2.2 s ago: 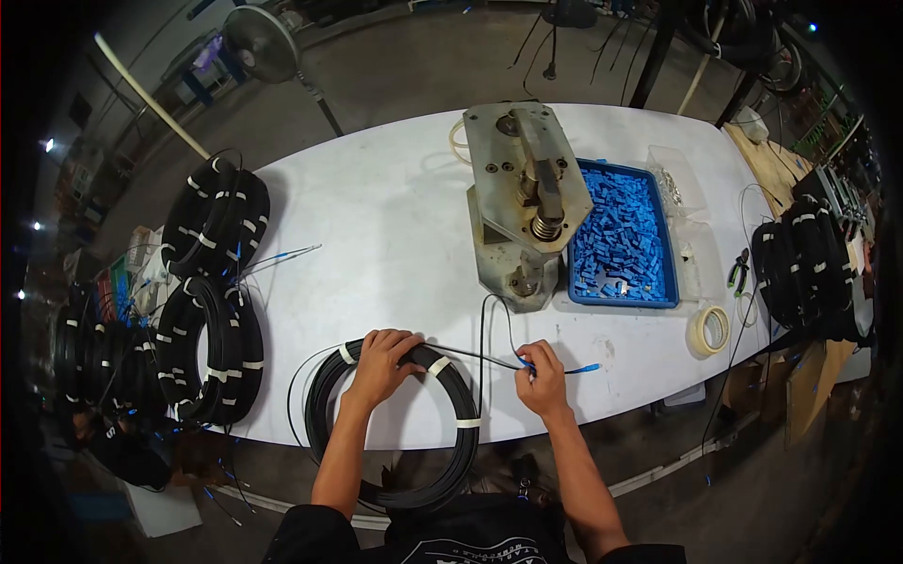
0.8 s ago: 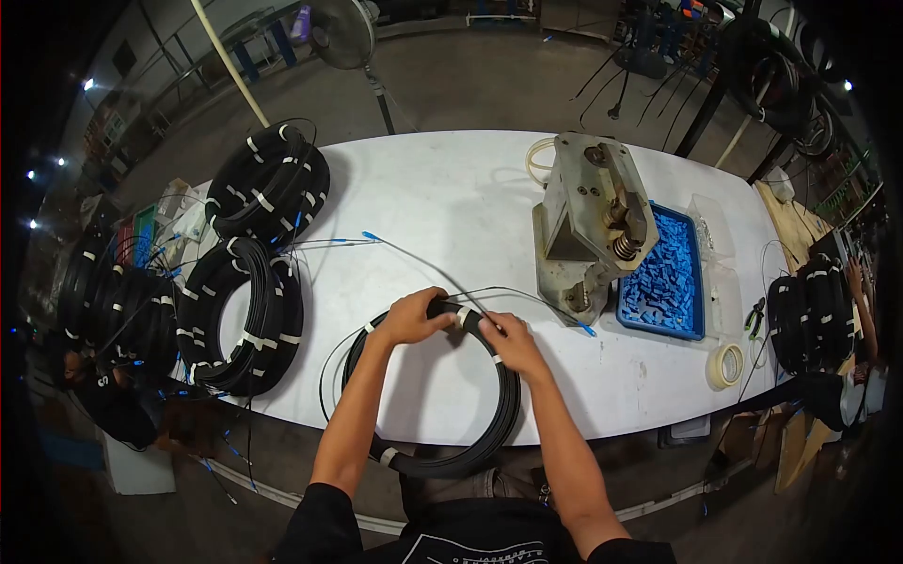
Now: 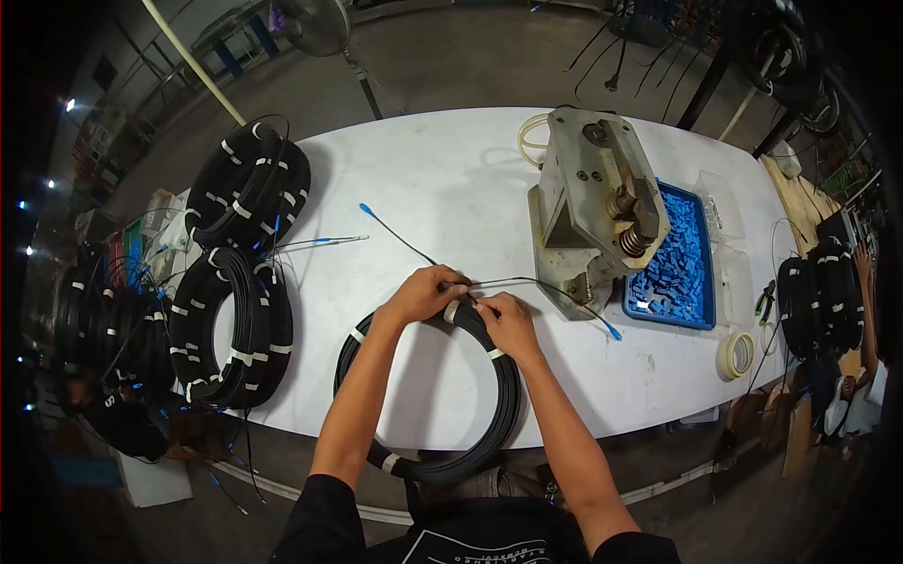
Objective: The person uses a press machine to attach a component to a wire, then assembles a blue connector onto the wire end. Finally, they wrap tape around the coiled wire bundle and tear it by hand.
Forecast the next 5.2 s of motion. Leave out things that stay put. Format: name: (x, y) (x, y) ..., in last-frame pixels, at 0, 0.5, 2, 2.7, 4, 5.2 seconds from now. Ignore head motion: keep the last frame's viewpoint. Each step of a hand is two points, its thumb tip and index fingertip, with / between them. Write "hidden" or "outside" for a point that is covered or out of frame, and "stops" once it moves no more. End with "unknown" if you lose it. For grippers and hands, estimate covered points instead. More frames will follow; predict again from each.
black cable coil with blue connectors: (427, 392) (425, 389) (447, 390) (446, 386) stops
left hand: (467, 293)/(465, 284) (447, 332)/(453, 287) (486, 334)/(495, 294) (476, 329)/(465, 282) (454, 322)/(425, 301) (456, 317)/(446, 291)
right hand: (480, 307)/(480, 304) (459, 331)/(478, 288) (534, 326)/(544, 311) (496, 337)/(513, 307) (532, 330)/(531, 322) (520, 330)/(526, 318)

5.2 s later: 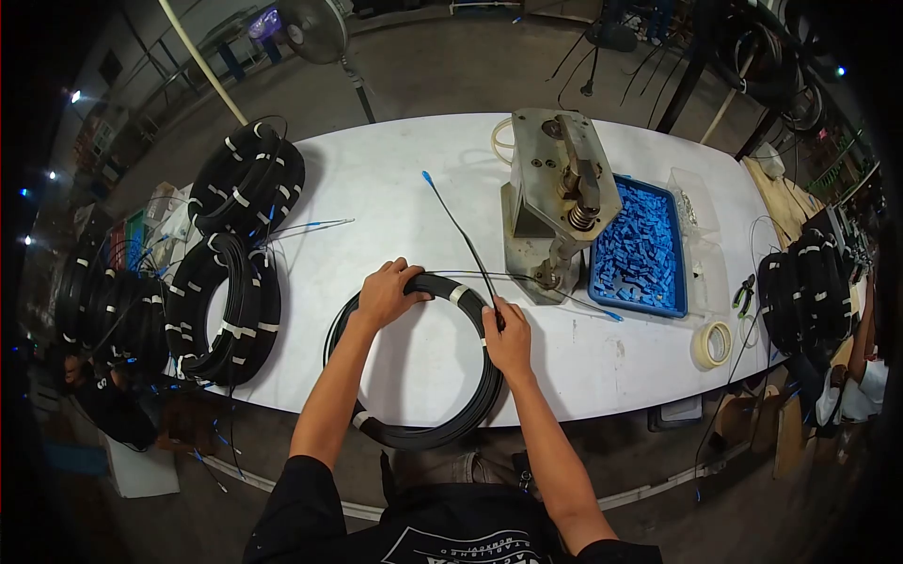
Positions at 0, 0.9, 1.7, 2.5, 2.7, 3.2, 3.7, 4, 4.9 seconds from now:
black cable coil with blue connectors: (415, 361) (415, 359) (415, 359) (415, 359) (415, 359) (415, 359) (415, 359) (416, 359) (380, 332)
thin masking tape roll: (715, 344) (715, 344) (724, 346) (591, 308) (508, 305) (413, 318) (404, 321) stops
left hand: (428, 298)/(420, 274) (544, 321)/(549, 311) (665, 332)/(671, 321) (537, 300)/(539, 298) (457, 309)/(459, 308) (385, 342)/(386, 339) (380, 359)/(374, 344) (406, 301)/(407, 261) (336, 281)/(327, 242)
right hand: (486, 309)/(494, 300) (596, 330)/(592, 324) (721, 360)/(723, 364) (599, 318)/(606, 319) (527, 312)/(535, 309) (454, 323)/(452, 310) (445, 324)/(453, 310) (476, 333)/(509, 311) (419, 333)/(424, 269)

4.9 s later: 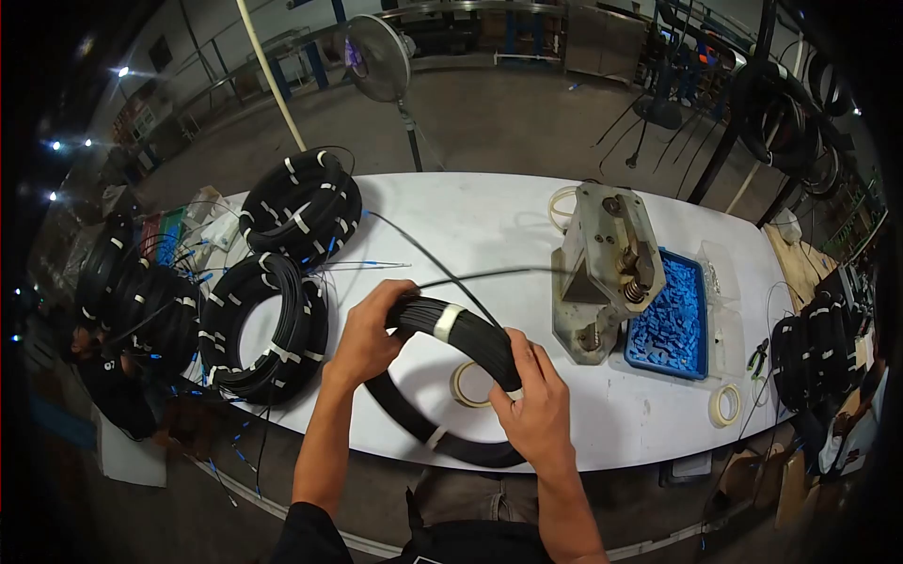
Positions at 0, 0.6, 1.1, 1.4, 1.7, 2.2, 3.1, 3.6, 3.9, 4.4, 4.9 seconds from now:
black cable coil with blue connectors: (449, 378) (440, 351) (441, 365) (454, 359) (454, 363) (457, 368) (476, 368) (479, 366) (467, 371) (473, 382) (473, 382)
thin masking tape roll: (476, 384) (476, 384) (476, 384) (476, 384) (476, 384) (476, 384) (497, 362) (521, 380) (504, 396) (478, 419) (480, 421)
left hand: (415, 327)/(415, 289) (379, 320)/(370, 276) (390, 352)/(353, 305) (403, 323)/(329, 287) (479, 339)/(431, 247) (473, 359)/(447, 308) (486, 353)/(464, 303) (491, 352)/(480, 294) (488, 385)/(489, 306) (465, 383)/(491, 328) (473, 385)/(500, 325)
right hand: (497, 383)/(513, 328) (495, 352)/(472, 289) (490, 355)/(466, 299) (502, 345)/(483, 291) (494, 347)/(473, 300) (507, 352)/(499, 304) (465, 374)/(468, 370) (510, 388)/(512, 375) (511, 359)/(515, 348) (511, 360)/(513, 351) (537, 407)/(546, 393)

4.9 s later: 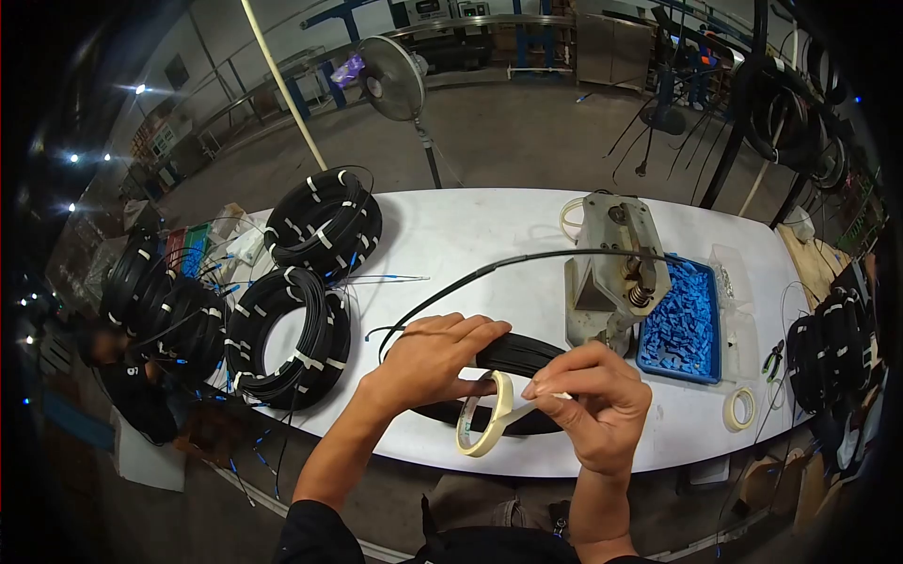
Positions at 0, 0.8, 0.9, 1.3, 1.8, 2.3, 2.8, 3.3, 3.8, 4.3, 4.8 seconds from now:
black cable coil with blue connectors: (484, 384) (500, 384) (500, 382) (501, 384) (501, 383) (506, 380) (503, 379) (506, 384) stops
thin masking tape roll: (484, 415) (529, 402) (537, 400) (516, 402) (517, 406) (512, 397) (514, 385) (520, 307) (504, 296) (509, 299) (538, 270)
left hand: (481, 385)/(505, 328) (475, 364)/(521, 326) (473, 357)/(525, 329) (462, 357)/(526, 323) (467, 362)/(516, 333) (476, 350)/(513, 320) (474, 347)/(510, 317) (479, 359)/(512, 327) (477, 367)/(503, 335) (478, 368)/(505, 338) (467, 371)/(512, 338)
right hand: (531, 397)/(538, 383) (530, 344)/(531, 332) (530, 339)/(531, 323) (530, 336)/(552, 318) (531, 337)/(561, 333) (521, 384)/(507, 377) (507, 376)/(500, 378) (509, 351)/(510, 332) (501, 359)/(510, 354) (511, 320)/(509, 312) (539, 256)/(514, 266)

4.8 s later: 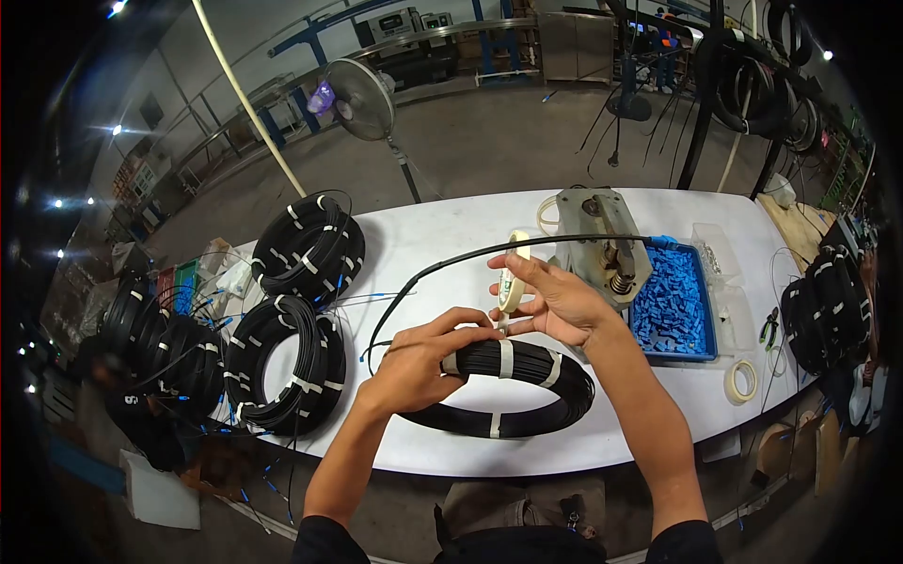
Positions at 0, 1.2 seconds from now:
left hand: (456, 376)/(496, 339) (477, 352)/(488, 320)
right hand: (512, 257)/(490, 270) (511, 309)/(499, 265)

